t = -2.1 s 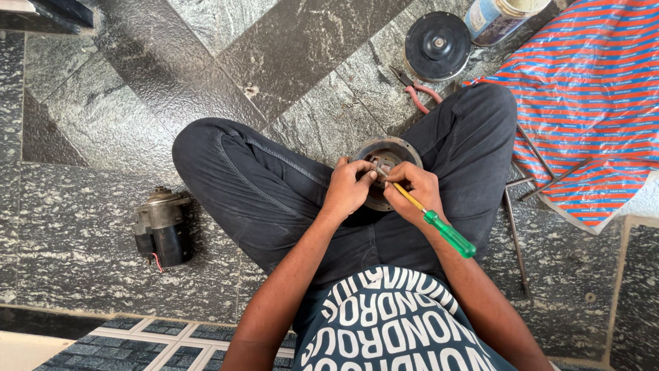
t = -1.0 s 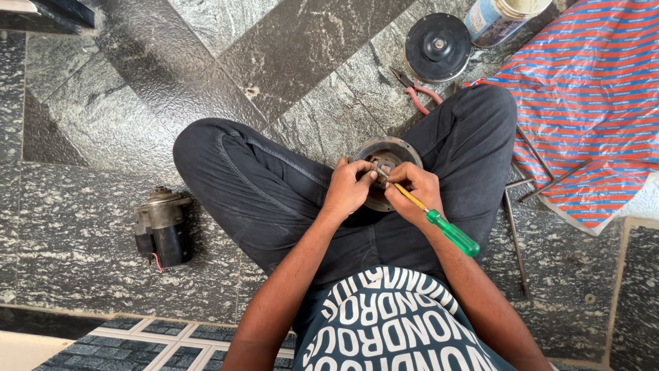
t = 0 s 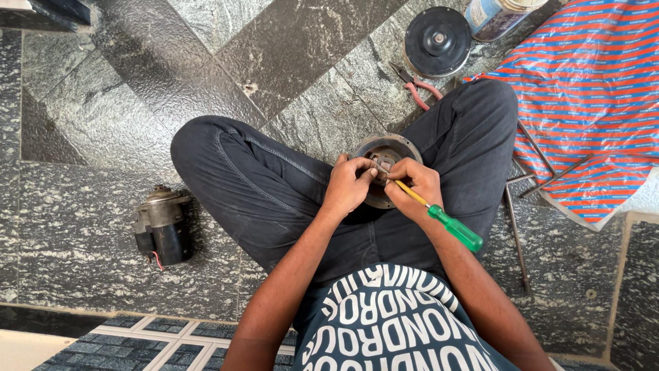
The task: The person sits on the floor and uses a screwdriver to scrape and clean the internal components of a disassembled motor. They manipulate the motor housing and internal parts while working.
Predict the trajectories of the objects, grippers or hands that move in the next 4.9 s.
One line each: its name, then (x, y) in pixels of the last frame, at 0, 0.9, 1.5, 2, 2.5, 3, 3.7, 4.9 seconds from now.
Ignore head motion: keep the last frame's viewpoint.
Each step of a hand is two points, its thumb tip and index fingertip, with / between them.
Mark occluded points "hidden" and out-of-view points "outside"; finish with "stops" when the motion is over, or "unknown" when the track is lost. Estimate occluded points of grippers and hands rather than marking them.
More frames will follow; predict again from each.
green-handled screwdriver: (429, 207) (433, 206) (434, 205) (438, 203) (438, 203) (439, 200) (441, 198) (429, 211)

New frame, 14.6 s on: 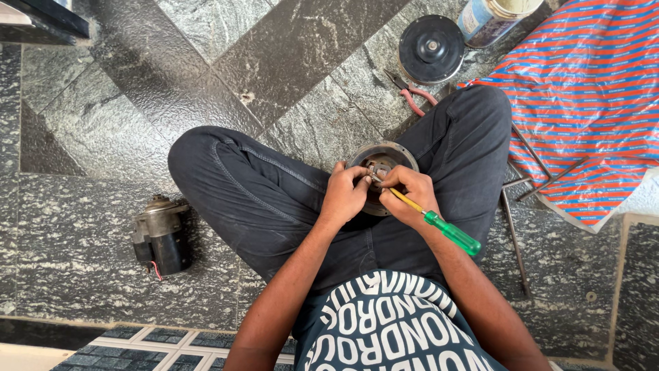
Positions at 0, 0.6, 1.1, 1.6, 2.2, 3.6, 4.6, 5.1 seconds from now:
green-handled screwdriver: (426, 213) (426, 213) (429, 211) (420, 219) (436, 202) (524, 170) (509, 215) (425, 227)
round metal motor housing: (382, 177) (382, 178) (382, 177) (381, 177) (381, 176) (387, 176) (378, 194) (380, 189)
left hand: (368, 178)/(370, 174) (369, 178)/(370, 173) (368, 179)/(369, 174) (368, 178)/(369, 173) (369, 177)/(370, 170) (360, 161)/(360, 148) (401, 158)/(395, 164) (400, 151)/(381, 158)
right hand: (385, 190)/(388, 185) (384, 190)/(387, 185) (387, 187)/(389, 183) (382, 194)/(382, 187) (391, 178)/(393, 173) (511, 187)/(521, 200) (465, 199)/(454, 187) (407, 210)/(415, 205)

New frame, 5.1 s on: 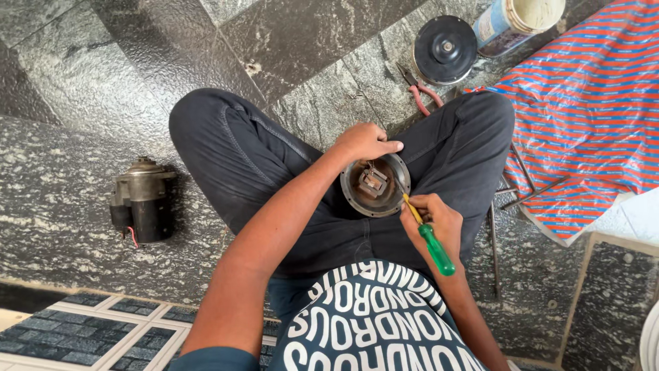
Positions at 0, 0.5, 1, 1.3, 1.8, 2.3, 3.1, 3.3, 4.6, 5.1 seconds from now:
green-handled screwdriver: (420, 224) (411, 219) (412, 218) (415, 215) (429, 189) (426, 192) (428, 195) (427, 197) (421, 239) (419, 234)
left hand: (400, 148)/(380, 152) (398, 140)/(377, 149) (381, 129)/(368, 143) (380, 131)/(366, 140) (384, 130)/(368, 143) (387, 128)/(369, 145) unknown
right hand: (404, 205)/(413, 201) (395, 201)/(403, 200) (396, 198)/(404, 199) (398, 194)/(405, 194) (404, 179)/(408, 174) (403, 181)/(405, 178) (408, 182)/(407, 182) (408, 182)/(408, 183) (404, 215)/(407, 209) (401, 211)/(402, 204)

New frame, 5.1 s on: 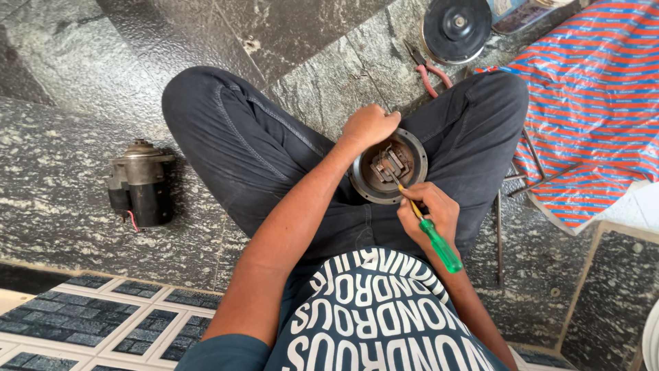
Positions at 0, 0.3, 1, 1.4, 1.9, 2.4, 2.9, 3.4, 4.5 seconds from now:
green-handled screwdriver: (423, 221) (425, 220) (423, 217) (420, 217) (423, 216) (426, 219) (419, 213) (422, 213) (424, 206)
left hand: (397, 116)/(381, 132) (396, 113)/(383, 129) (396, 113)/(382, 130) (397, 111)/(382, 130) (395, 111)/(380, 133) (395, 110)/(382, 129) (397, 104)/(379, 130) (394, 102)/(377, 128) (391, 104)/(377, 128)

